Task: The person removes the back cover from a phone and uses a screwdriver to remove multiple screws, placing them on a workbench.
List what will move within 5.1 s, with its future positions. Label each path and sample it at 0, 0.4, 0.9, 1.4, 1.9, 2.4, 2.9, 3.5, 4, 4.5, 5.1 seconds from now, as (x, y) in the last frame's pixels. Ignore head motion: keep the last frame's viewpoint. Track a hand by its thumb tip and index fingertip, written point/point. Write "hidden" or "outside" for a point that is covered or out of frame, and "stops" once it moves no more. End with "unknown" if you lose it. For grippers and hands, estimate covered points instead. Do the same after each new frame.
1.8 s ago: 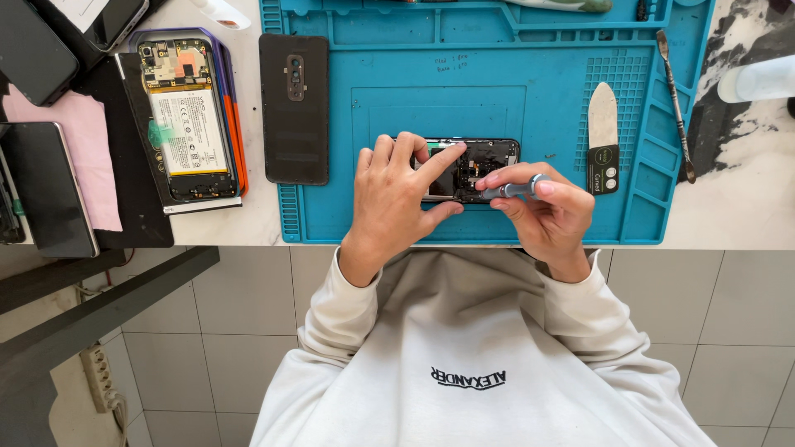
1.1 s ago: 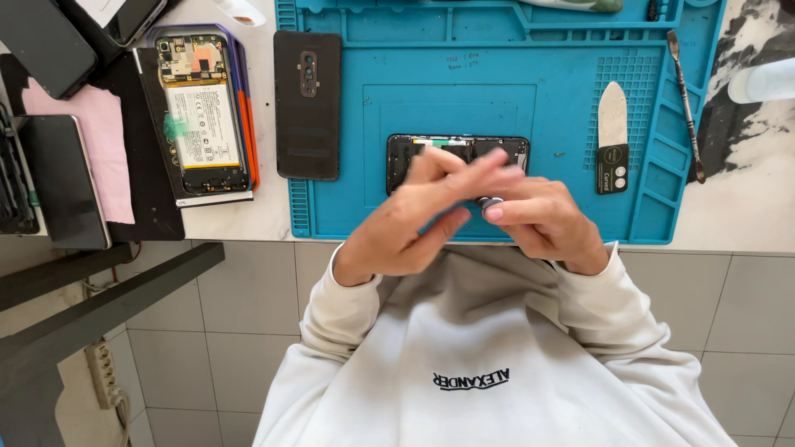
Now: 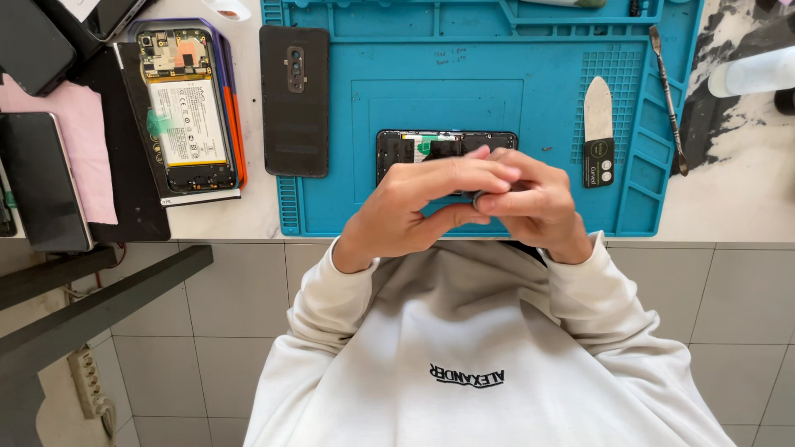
small gray-blue precision screwdriver: (478, 200) (476, 195) (483, 193) (490, 191) (498, 189) (481, 192) (481, 196) (484, 195) (480, 190) (481, 193) (514, 187)
left hand: (490, 210)/(508, 188) (503, 199)/(510, 179) (501, 200)/(523, 176) (475, 196)/(518, 172) (467, 196)/(463, 138) (458, 190)/(450, 179) (456, 189)/(452, 182) (454, 190)/(453, 181) (456, 191)/(452, 183) stops
right hand: (480, 201)/(480, 207) (482, 203)/(482, 202) (489, 195)/(482, 194) (500, 198)/(492, 194) (502, 197)/(509, 196) (469, 203)/(485, 197) (489, 207)/(479, 202) (485, 211)/(482, 206) (468, 209)/(478, 195) (484, 204)/(479, 203) (498, 198)/(533, 184)

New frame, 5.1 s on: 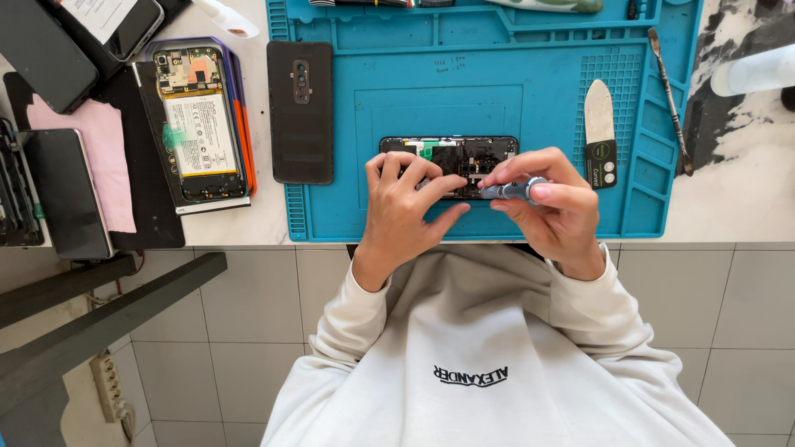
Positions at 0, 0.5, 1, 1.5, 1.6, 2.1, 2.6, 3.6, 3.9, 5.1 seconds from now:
small gray-blue precision screwdriver: (512, 190) (512, 189) (508, 196) (491, 212) (492, 211) (497, 208) (502, 206) (496, 193) (495, 190) (500, 197)
left hand: (462, 199)/(459, 188) (461, 195)/(462, 193) (461, 195)/(462, 192) (487, 210)/(510, 181) (503, 209)/(521, 187) (509, 206)/(525, 189) (513, 206)/(529, 189) (507, 191)/(535, 183) (526, 202)/(540, 181) (472, 199)/(471, 184)
right hand: (498, 201)/(529, 187) (500, 202)/(528, 186) (498, 204)/(517, 198) (494, 220)/(491, 220) (488, 223)/(495, 215) (496, 217)/(497, 209) (503, 213)/(501, 206) (516, 198)/(512, 193) (503, 200)/(505, 196) (492, 215)/(505, 201)

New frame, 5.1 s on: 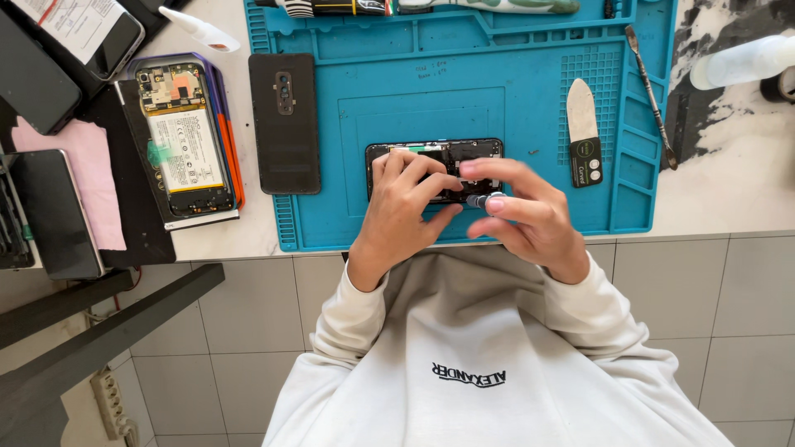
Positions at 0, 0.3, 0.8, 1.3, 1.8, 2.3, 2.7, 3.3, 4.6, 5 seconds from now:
small gray-blue precision screwdriver: (483, 201) (481, 202) (491, 204) (487, 204) (512, 195) (504, 176) (500, 179) (499, 180) (474, 184) (475, 180)
left hand: (459, 203)/(457, 188) (459, 202)/(457, 188) (459, 200)/(459, 188) (460, 200)/(459, 189) (465, 201)/(464, 191) (460, 199)/(457, 173) (460, 200)/(456, 174) (461, 199)/(459, 182) (458, 199)/(462, 150) (506, 167)/(505, 154)
right hand: (476, 219)/(487, 205) (476, 225)/(482, 208) (481, 216)/(490, 209) (483, 217)/(494, 211) (502, 206)/(532, 192) (498, 187)/(532, 167) (493, 188)/(521, 172) (489, 190)/(512, 178) (469, 195)/(485, 177) (476, 180)/(483, 169)

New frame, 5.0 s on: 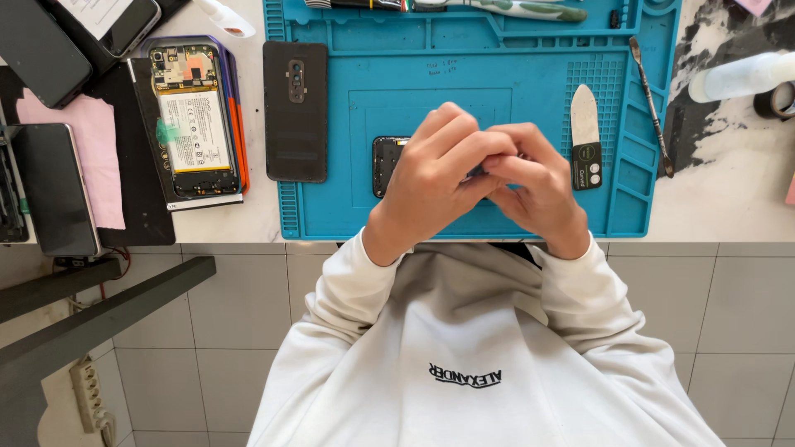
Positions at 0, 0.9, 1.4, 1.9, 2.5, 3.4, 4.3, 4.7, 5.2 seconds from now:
small gray-blue precision screwdriver: (484, 175) (488, 167) (484, 172) (483, 169) (492, 169) (491, 182) (491, 185) (490, 182) (534, 170)
left hand: (515, 162)/(516, 149) (526, 168)/(518, 148) (523, 173)/(513, 154) (526, 181)/(510, 158) (470, 194)/(469, 149) (471, 201)/(470, 147) (470, 204)/(471, 148) stops
right hand: (484, 176)/(491, 165) (488, 180)/(491, 155) (483, 183)/(484, 162) (491, 179)/(492, 160) (479, 185)/(497, 160) (480, 200)/(499, 183) (490, 205)/(499, 183) (486, 195)/(501, 180) (521, 182)/(574, 155)

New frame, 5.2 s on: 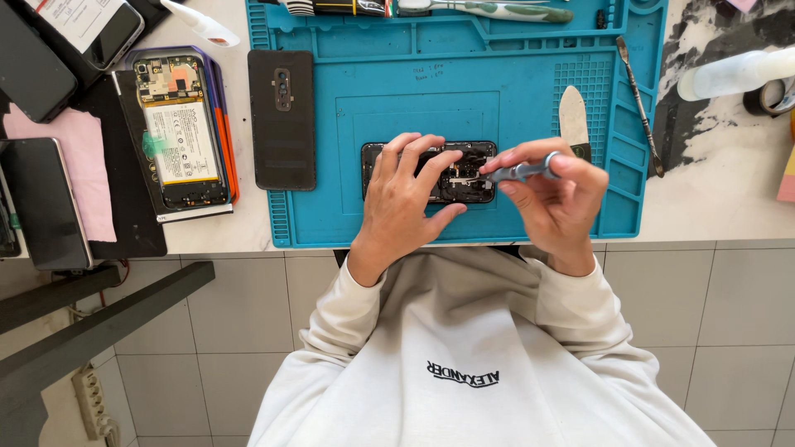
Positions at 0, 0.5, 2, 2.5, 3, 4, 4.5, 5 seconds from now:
small gray-blue precision screwdriver: (519, 171) (544, 181) hidden hidden hidden (530, 187) (526, 192) (528, 194)
left hand: (461, 205)/(460, 155) (466, 200)/(464, 163) (521, 189)/(558, 165) (525, 195)/(547, 187) (531, 195)/(550, 187) (526, 202)/(523, 176) unknown
right hand: (507, 183)/(557, 157) (532, 192)/(583, 164) (527, 190)/(536, 181) (514, 197)/(525, 192) (498, 203)/(512, 197) (527, 200)/(532, 190) (533, 209)/(537, 196) (511, 207)/(543, 190)

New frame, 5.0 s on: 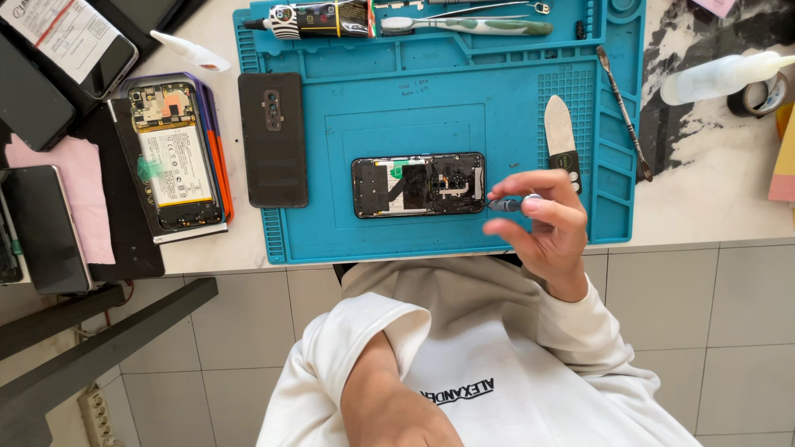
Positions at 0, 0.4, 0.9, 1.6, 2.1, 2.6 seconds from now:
left hand: outside (474, 249)/(477, 247) (520, 201)/(535, 174) (460, 189)/(467, 173) (457, 211)/(462, 190) (456, 210)/(462, 188)
right hand: (497, 217)/(526, 201) (499, 212)/(523, 199) (493, 208)/(517, 187) (504, 210)/(530, 199) (506, 210)/(536, 195) (488, 222)/(510, 223)

